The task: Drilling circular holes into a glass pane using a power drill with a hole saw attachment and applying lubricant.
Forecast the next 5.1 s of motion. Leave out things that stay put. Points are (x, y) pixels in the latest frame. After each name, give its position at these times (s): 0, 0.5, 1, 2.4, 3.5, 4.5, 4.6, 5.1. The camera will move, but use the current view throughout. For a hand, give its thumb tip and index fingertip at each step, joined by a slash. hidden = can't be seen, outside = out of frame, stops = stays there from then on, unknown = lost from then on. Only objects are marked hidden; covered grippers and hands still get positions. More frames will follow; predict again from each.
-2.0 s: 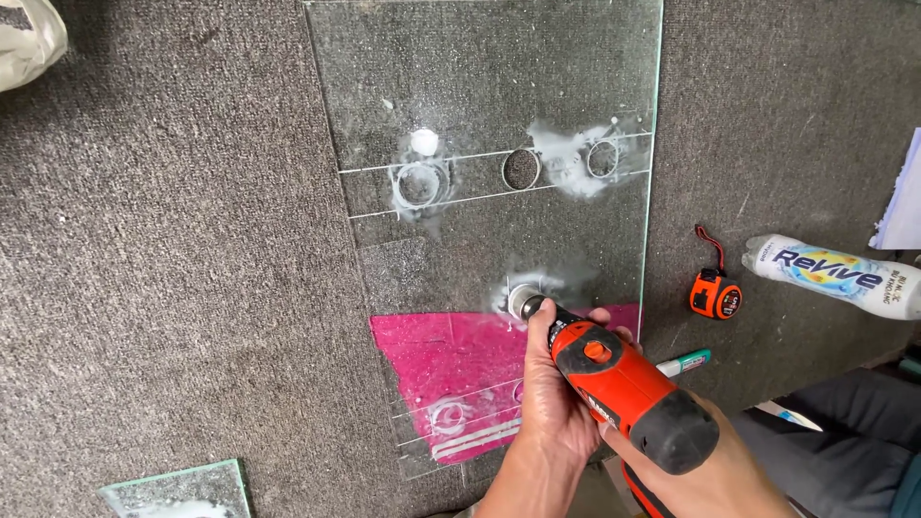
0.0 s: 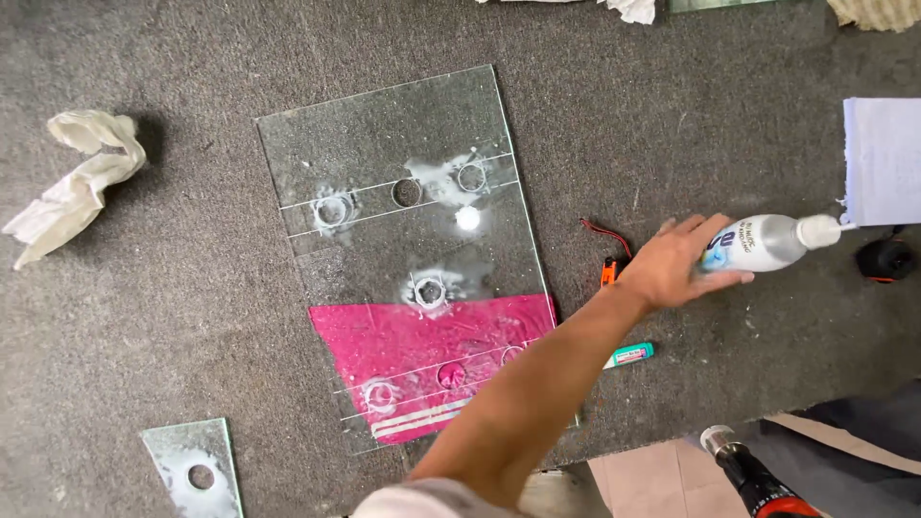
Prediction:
orange and black cordless drill: hidden hidden (633, 462) (494, 346) (493, 337) (486, 333) (487, 329) (486, 323)
Revive plastic squirt bottle: (751, 245) (406, 400) (313, 350) (182, 380) stops
left hand: (744, 282)/(735, 230) (423, 404)/(386, 410) (331, 376)/(323, 377) (434, 292)/(470, 309) (430, 290)/(465, 304) (430, 289)/(461, 298) stops

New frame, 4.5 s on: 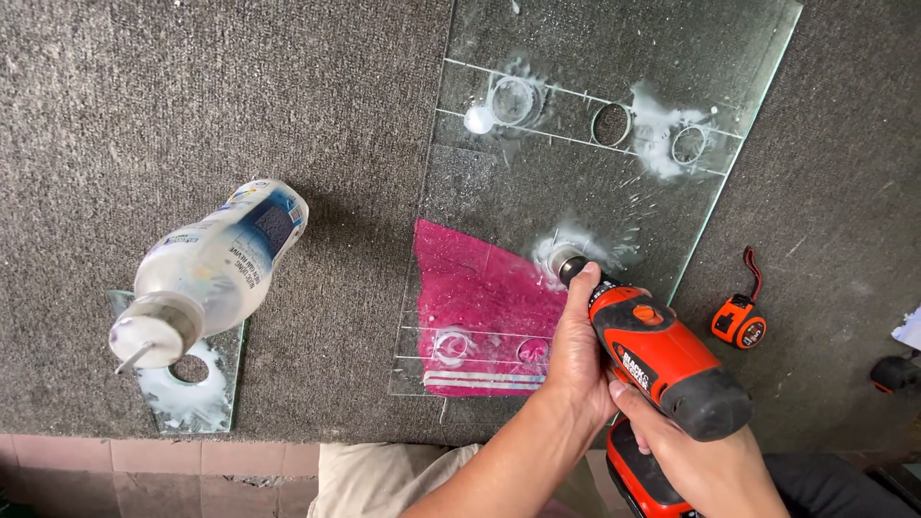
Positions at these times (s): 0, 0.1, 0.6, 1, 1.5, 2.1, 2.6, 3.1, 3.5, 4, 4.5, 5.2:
orange and black cordless drill: (656, 353) (659, 349) (658, 340) (662, 336) (657, 338) (656, 333) (649, 339) (650, 333) (650, 341) (653, 336) (647, 343) (620, 336)
left hand: (592, 262)/(641, 298) (591, 260)/(642, 298) (592, 257)/(644, 290) (595, 254)/(640, 287) (593, 252)/(642, 287) (593, 251)/(642, 285) (592, 253)/(639, 286) (591, 250)/(640, 281) (593, 254)/(639, 288) (592, 251)/(641, 282) (590, 254)/(635, 286) (581, 258)/(614, 277)
right hand: (621, 391)/(645, 430) (622, 389)/(647, 426) (622, 384)/(644, 406) (622, 378)/(653, 405) (622, 378)/(642, 399) (628, 379)/(634, 389) (622, 376)/(634, 394) (629, 371)/(634, 377) (621, 377)/(658, 410) (631, 372)/(646, 387) (625, 380)/(644, 397) (645, 368)/(625, 340)

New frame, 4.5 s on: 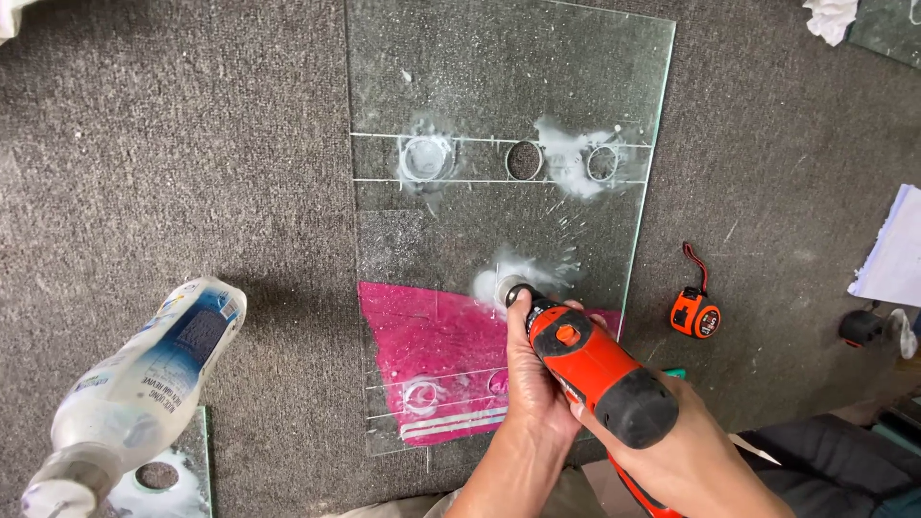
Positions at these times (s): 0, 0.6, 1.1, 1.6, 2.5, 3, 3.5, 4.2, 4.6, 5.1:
orange and black cordless drill: (593, 367) (566, 366) (566, 369) (575, 375) (554, 357) (710, 439) (671, 438) (782, 285) (749, 207) (758, 207)
Revive plastic squirt bottle: (144, 381) (144, 381) (144, 381) (144, 381) (144, 381) (92, 315) (551, 269) (184, 294) (215, 270) (215, 270)
left hand: (524, 290)/(571, 313) (518, 294)/(554, 305) (514, 297)/(544, 302) (516, 296)/(550, 306) (494, 304)/(549, 311) (204, 298)/(62, 256) (582, 279)/(530, 246) (243, 273)/(159, 271) (378, 330)/(314, 330) (623, 178)/(734, 168)
right hand: (578, 407)/(602, 420) (587, 398)/(570, 369) (585, 397)/(569, 357) (584, 389)/(566, 366) (588, 395)/(566, 353) (691, 479)/(698, 497) (660, 486)/(673, 494) (744, 326)/(787, 359) (706, 252)/(762, 294) (705, 261)/(749, 297)

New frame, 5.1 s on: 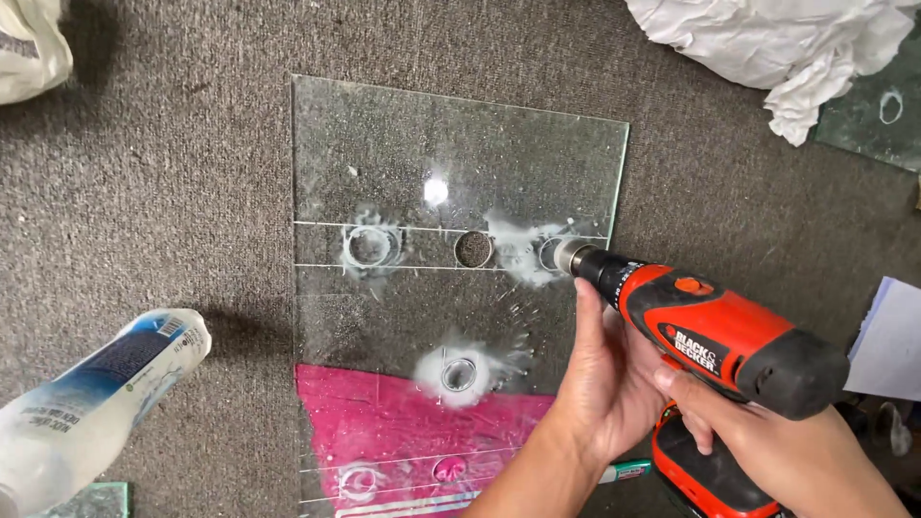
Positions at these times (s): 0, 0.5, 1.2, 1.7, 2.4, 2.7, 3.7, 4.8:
orange and black cordless drill: (715, 328) (705, 324) (695, 317) (689, 315) (681, 314) (682, 312) (677, 307) (894, 407)
left hand: (581, 282)/(692, 284) (601, 261)/(675, 270) (590, 256)/(663, 267) (587, 256)/(663, 267) (585, 255)/(659, 266) (585, 254)/(659, 266) (583, 251)/(655, 263) outside
right hand: (663, 377)/(707, 423) (658, 372)/(698, 409) (648, 364)/(688, 405) (646, 365)/(686, 402) (642, 362)/(681, 395) (642, 362)/(687, 399) (643, 357)/(689, 399) (854, 386)/(872, 379)

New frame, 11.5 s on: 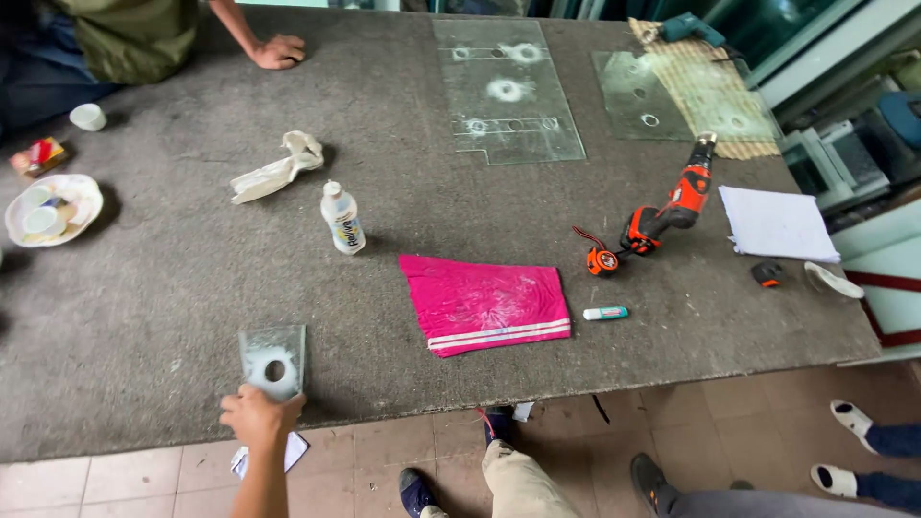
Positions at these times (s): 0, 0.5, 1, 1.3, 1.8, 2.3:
pink cloth with white stripes: (486, 302) (486, 302) (424, 346) outside outside outside
small glass piece with one hole: (273, 366) (229, 371) stops
left hand: (305, 397)/(247, 398) (296, 406)/(256, 397) outside outside outside outside/(399, 515)

